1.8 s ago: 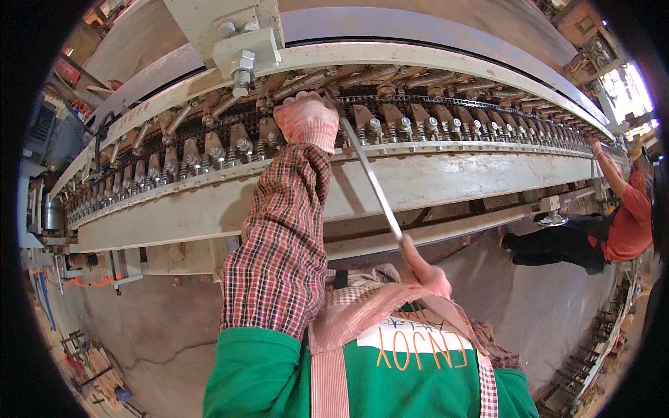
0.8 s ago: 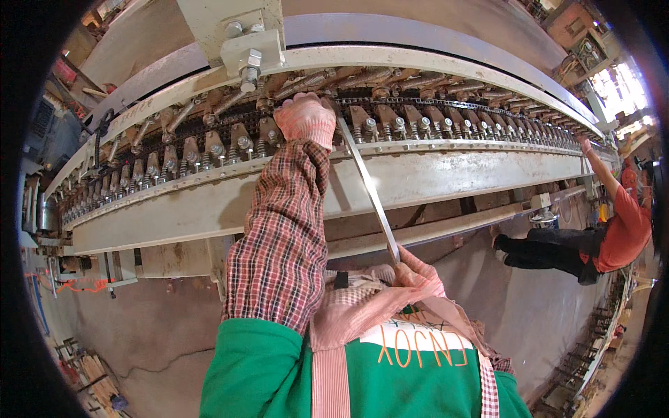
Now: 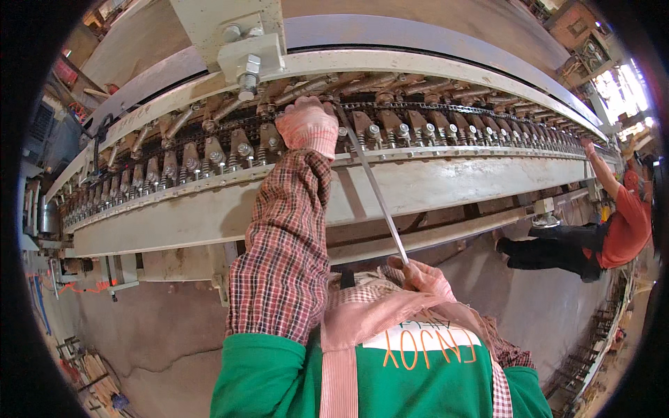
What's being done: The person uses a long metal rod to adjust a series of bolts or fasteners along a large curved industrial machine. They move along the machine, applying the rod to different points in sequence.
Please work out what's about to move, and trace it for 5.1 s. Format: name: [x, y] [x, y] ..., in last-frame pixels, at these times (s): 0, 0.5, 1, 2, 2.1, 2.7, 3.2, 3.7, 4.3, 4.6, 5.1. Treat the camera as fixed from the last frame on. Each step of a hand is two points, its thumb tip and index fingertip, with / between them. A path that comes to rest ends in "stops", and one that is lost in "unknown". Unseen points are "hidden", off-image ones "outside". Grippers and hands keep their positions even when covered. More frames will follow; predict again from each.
long flat metal rod: [374, 185] [371, 183] [371, 183] [380, 197] [377, 197] [376, 192] [378, 190] [379, 190] [376, 188] stops
right hand: [402, 263]/[392, 265] [403, 260]/[392, 269] [405, 258]/[390, 266] [409, 283]/[399, 273] [407, 284]/[398, 273] [407, 287]/[400, 270] [409, 291]/[405, 268] [413, 293]/[414, 265] [405, 293]/[408, 264] [415, 296]/[418, 269] [405, 288]/[405, 264]

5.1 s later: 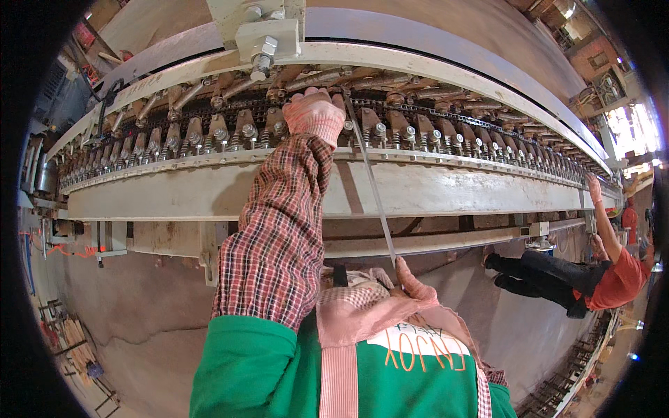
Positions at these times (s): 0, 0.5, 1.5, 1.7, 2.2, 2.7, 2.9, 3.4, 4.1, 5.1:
long flat metal rod: [372, 181] [375, 183] [388, 177] [384, 176] [380, 182] [376, 181] [377, 180] [375, 184] [375, 177] [367, 189]
left hand: [338, 97]/[318, 102] [337, 95]/[317, 99] [331, 98]/[317, 96] [332, 99]/[319, 96] [337, 96]/[316, 103] [335, 95]/[315, 95] [334, 96]/[315, 95] [335, 96]/[316, 99] [335, 94]/[317, 95] [404, 205]/[404, 208]
right hand: [391, 287]/[393, 263] [398, 290]/[403, 262] [425, 292]/[430, 260] [422, 288]/[425, 255] [407, 294]/[411, 268] [398, 288]/[402, 260] [405, 287]/[409, 263] [395, 293]/[399, 259] [400, 289]/[405, 261] [413, 304]/[404, 289]

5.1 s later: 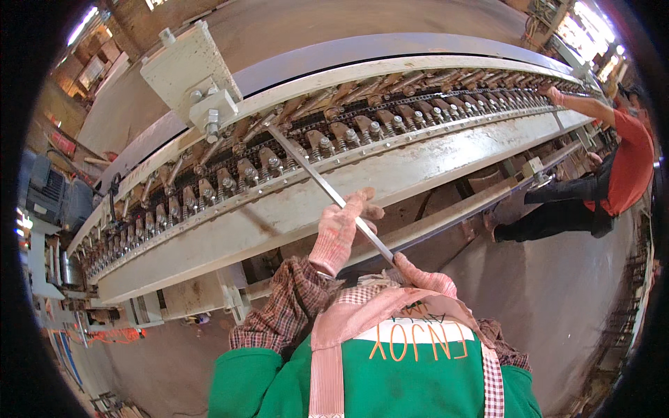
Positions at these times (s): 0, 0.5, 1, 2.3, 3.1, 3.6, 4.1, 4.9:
long flat metal rod: [332, 194] [388, 195] [392, 192] [396, 178] [396, 175] [392, 182] [392, 180] [385, 184]
left hand: [361, 193]/[369, 198] [379, 164]/[370, 155] [329, 125]/[317, 122] [335, 120]/[317, 122] [333, 119]/[317, 120] [332, 122]/[318, 128] [333, 116]/[318, 123] [313, 129]/[300, 140]
right hand: [409, 278]/[400, 269] [429, 295]/[424, 284] [442, 282]/[437, 262] [460, 266]/[457, 241] [461, 263]/[457, 240] [459, 251]/[452, 236] [477, 243]/[469, 234] [465, 215]/[455, 207]

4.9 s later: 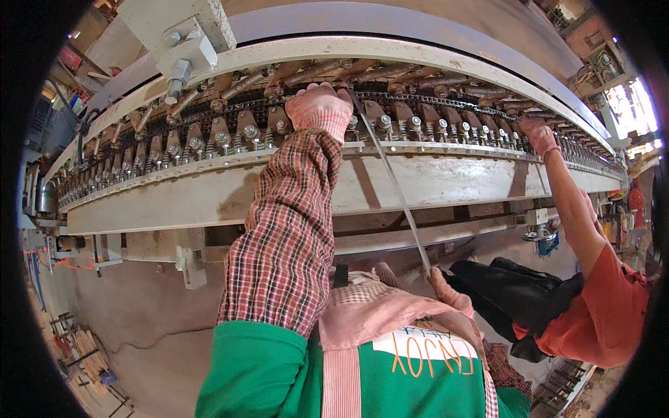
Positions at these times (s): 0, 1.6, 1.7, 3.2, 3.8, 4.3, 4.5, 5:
long flat metal rod: [395, 183] [413, 180] [414, 181] [413, 182] [399, 181] [412, 178] [399, 179] [399, 181]
left hand: [341, 92]/[322, 96] [370, 85]/[353, 85] [371, 86]/[354, 86] [374, 87]/[354, 90] [370, 88]/[350, 90] [370, 95]/[353, 94] [368, 92]/[345, 92] [369, 95]/[358, 95]
right hand: [460, 258]/[455, 244] [432, 299]/[437, 274] [433, 299]/[439, 274] [427, 302]/[435, 268] [409, 294]/[416, 262] [425, 292]/[431, 259] [404, 290]/[412, 259] [399, 289]/[410, 259]

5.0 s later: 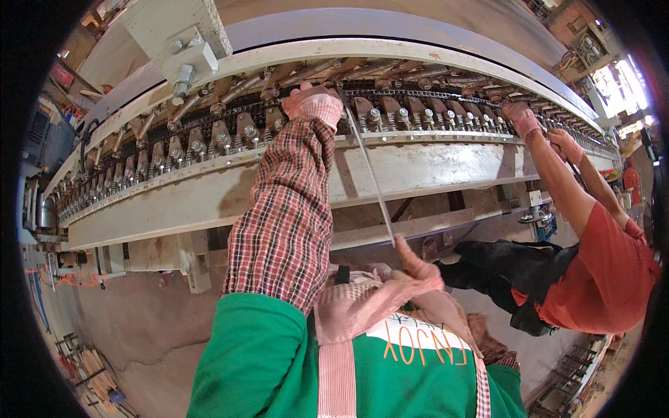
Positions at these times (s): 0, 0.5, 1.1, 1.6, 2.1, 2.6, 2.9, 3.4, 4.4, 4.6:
long flat metal rod: [371, 170] [368, 179] [379, 169] [385, 168] [382, 156] [369, 163] [374, 155] [389, 155] [403, 152] [400, 160]
left hand: [327, 99]/[318, 101] [328, 89]/[305, 91] [329, 89]/[310, 98] [328, 92]/[312, 103] [329, 89]/[313, 98] [328, 93]/[314, 100] [326, 90]/[309, 99] [331, 90]/[313, 100] stops
right hand: [395, 271]/[399, 241] [385, 277]/[390, 247] [415, 279]/[417, 247] [428, 265]/[423, 244] [425, 253]/[422, 228] [413, 263]/[406, 237] [410, 248]/[410, 219] [435, 243]/[430, 218] [462, 232]/[451, 205] [451, 240]/[442, 216]

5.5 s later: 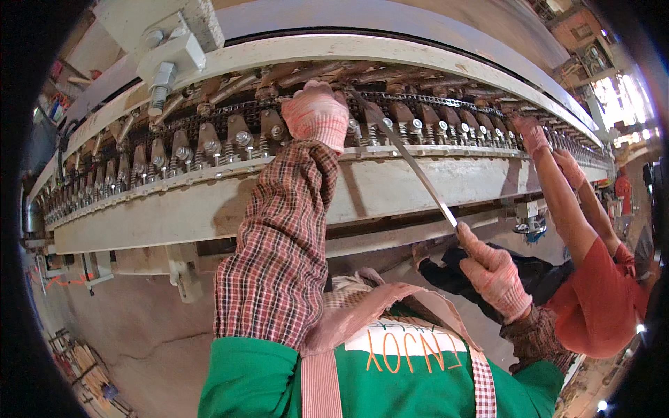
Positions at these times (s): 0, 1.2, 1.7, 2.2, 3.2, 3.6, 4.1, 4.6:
long flat metal rod: [408, 158] [380, 172] [379, 169] [380, 174] [386, 175] [382, 172] [382, 169] [377, 170]
right hand: [462, 262]/[460, 228] [412, 278]/[414, 247] [400, 270]/[405, 242] [405, 286]/[411, 255] [418, 280]/[419, 250] [407, 284]/[413, 252] [414, 279]/[416, 250] [413, 273]/[414, 242]

